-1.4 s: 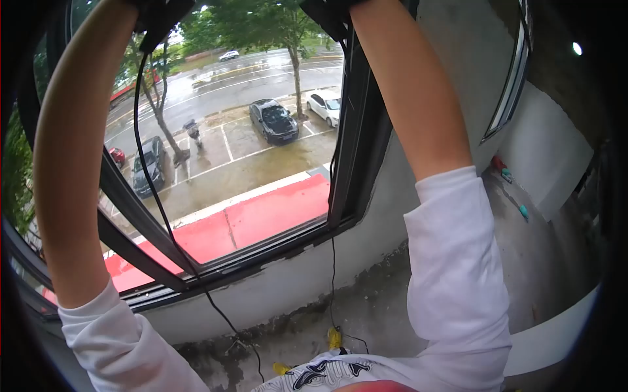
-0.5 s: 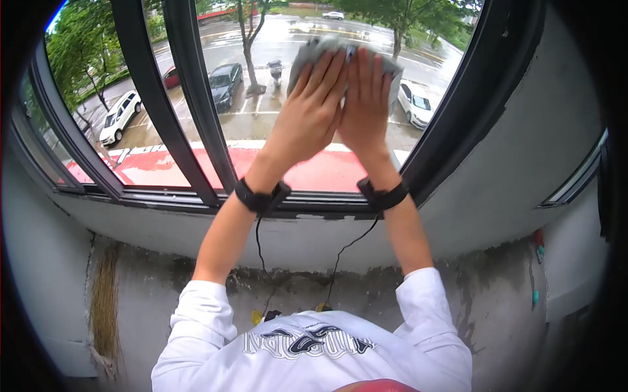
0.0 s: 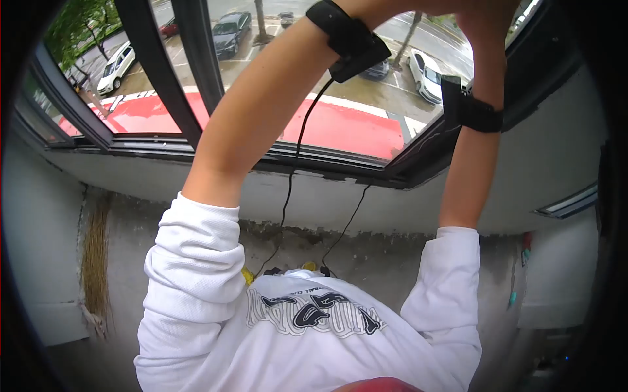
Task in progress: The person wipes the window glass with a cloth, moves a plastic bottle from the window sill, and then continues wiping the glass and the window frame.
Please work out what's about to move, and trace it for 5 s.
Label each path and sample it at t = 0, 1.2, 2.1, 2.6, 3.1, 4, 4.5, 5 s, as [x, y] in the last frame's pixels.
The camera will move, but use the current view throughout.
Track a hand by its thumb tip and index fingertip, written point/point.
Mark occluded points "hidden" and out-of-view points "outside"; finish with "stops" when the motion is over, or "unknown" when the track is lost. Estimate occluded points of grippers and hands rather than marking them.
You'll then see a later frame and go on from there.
light gray patterned cloth: hidden outside [297, 97] outside [257, 108] outside [380, 73] [387, 102]

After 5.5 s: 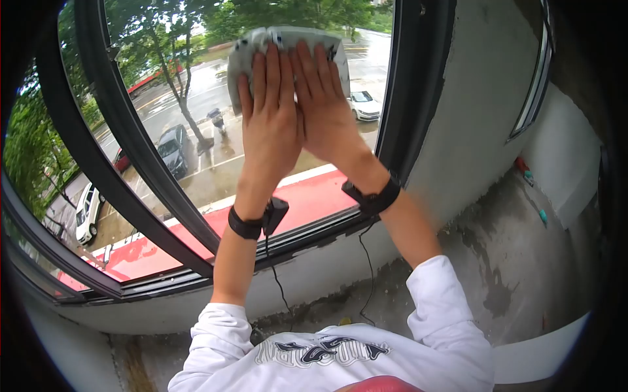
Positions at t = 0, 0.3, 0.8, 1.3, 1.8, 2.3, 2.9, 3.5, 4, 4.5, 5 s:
light gray patterned cloth: [287, 59] [279, 208] [235, 65] [269, 220] [228, 43] [322, 132] [344, 172] [360, 205] [428, 268] [476, 225] [510, 192]
left hand: [293, 108]/[286, 60] [281, 237]/[274, 205] [248, 91]/[237, 45] [280, 240]/[264, 216] [204, 84]/[217, 34] [306, 167]/[326, 138] outside [351, 206]/[360, 200] [416, 259]/[420, 252] [470, 216]/[471, 212] [506, 185]/[507, 183]
right hand: [293, 108]/[292, 62] [284, 232]/[281, 203] [245, 107]/[243, 54] [259, 241]/[258, 216] [218, 92]/[218, 42] [312, 163]/[329, 132] outside [416, 258]/[422, 239] unknown

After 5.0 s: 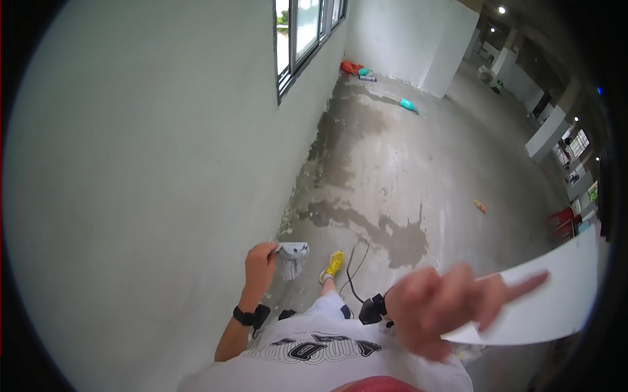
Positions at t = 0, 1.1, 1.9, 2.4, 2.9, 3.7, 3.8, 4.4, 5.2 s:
light gray patterned cloth: [290, 258] [328, 53] [317, 17] outside [300, 13] [299, 29] [298, 35] outside outside
left hand: [273, 252]/[275, 245] [325, 61]/[326, 55] [313, 19]/[313, 13] [304, 2]/outside [302, 26]/[301, 15] [306, 41]/[300, 31] [307, 45]/[300, 36] outside outside
right hand: [433, 345]/[535, 260] [344, 57]/[339, 53] [330, 29]/[323, 23] [335, 9]/[331, 1] [308, 21]/[303, 11] [307, 36]/[301, 25] unknown

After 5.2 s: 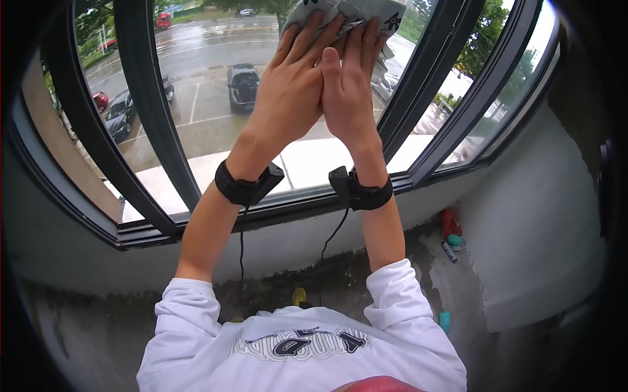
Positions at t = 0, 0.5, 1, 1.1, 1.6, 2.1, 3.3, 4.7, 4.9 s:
light gray patterned cloth: [345, 22] [253, 175] [241, 39] [245, 62] [254, 171] [261, 103] [285, 176] [208, 85] [200, 36]
left hand: [324, 82]/[346, 46] [248, 210]/[249, 184] [238, 114]/[234, 72] [246, 131]/[241, 92] [250, 206]/[248, 181] [252, 156]/[252, 124] [271, 208]/[273, 185] [216, 145]/[209, 110] [213, 109]/[203, 68]
right hand: [325, 60]/[356, 32] [244, 199]/[259, 169] [217, 93]/[240, 38] [229, 118]/[244, 69] [246, 196]/[255, 164] [243, 147]/[264, 104] [271, 194]/[287, 170] [206, 127]/[222, 81] [194, 86]/[216, 32]

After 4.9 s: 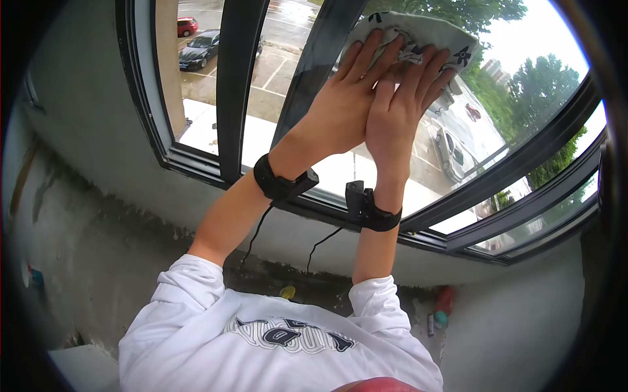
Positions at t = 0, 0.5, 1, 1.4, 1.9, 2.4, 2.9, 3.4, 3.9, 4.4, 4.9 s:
light gray patterned cloth: [412, 47] [349, 167] [393, 99] [393, 177] [453, 130] [451, 160] [381, 183] [420, 56] [315, 89] outside [322, 37]
left hand: [381, 108]/[400, 73] [322, 195]/[338, 172] [361, 142]/[379, 116] [362, 193]/[378, 180] [414, 157]/[435, 143] [417, 184]/[433, 172] [353, 206]/[365, 191] [364, 102]/[382, 65] [212, 36]/[201, 30] [220, 10]/[239, 44] [224, 11]/[242, 39]
right hand: [386, 81]/[422, 54] [331, 178]/[359, 162] [368, 125]/[402, 103] [376, 183]/[393, 174] [432, 146]/[439, 140] [434, 176]/[453, 163] [361, 193]/[388, 183] [409, 56]/[459, 36] [290, 111]/[290, 69] unknown

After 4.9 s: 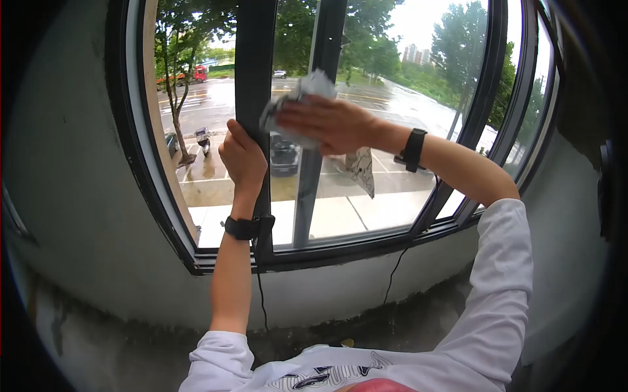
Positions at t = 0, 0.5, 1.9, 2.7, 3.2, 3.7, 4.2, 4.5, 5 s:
light gray patterned cloth: [314, 120] [324, 50] [459, 14] [466, 38] [335, 231] [347, 153] [331, 217] [324, 223] [317, 88]
left hand: [233, 119]/[248, 139] [232, 121]/[248, 141] [230, 124]/[247, 141] [232, 123]/[249, 136] [230, 122]/[249, 139] [304, 202]/[309, 180] [314, 263]/[312, 240] [304, 258]/[298, 239] [304, 123]/[312, 94]
right hand: [318, 141]/[284, 120] [318, 34]/outside [469, 13]/[464, 0] [449, 25]/[457, 11] [329, 227]/[351, 209] [327, 158]/[353, 131] [333, 225]/[342, 203] [331, 230]/[343, 209] [314, 129]/[323, 96]

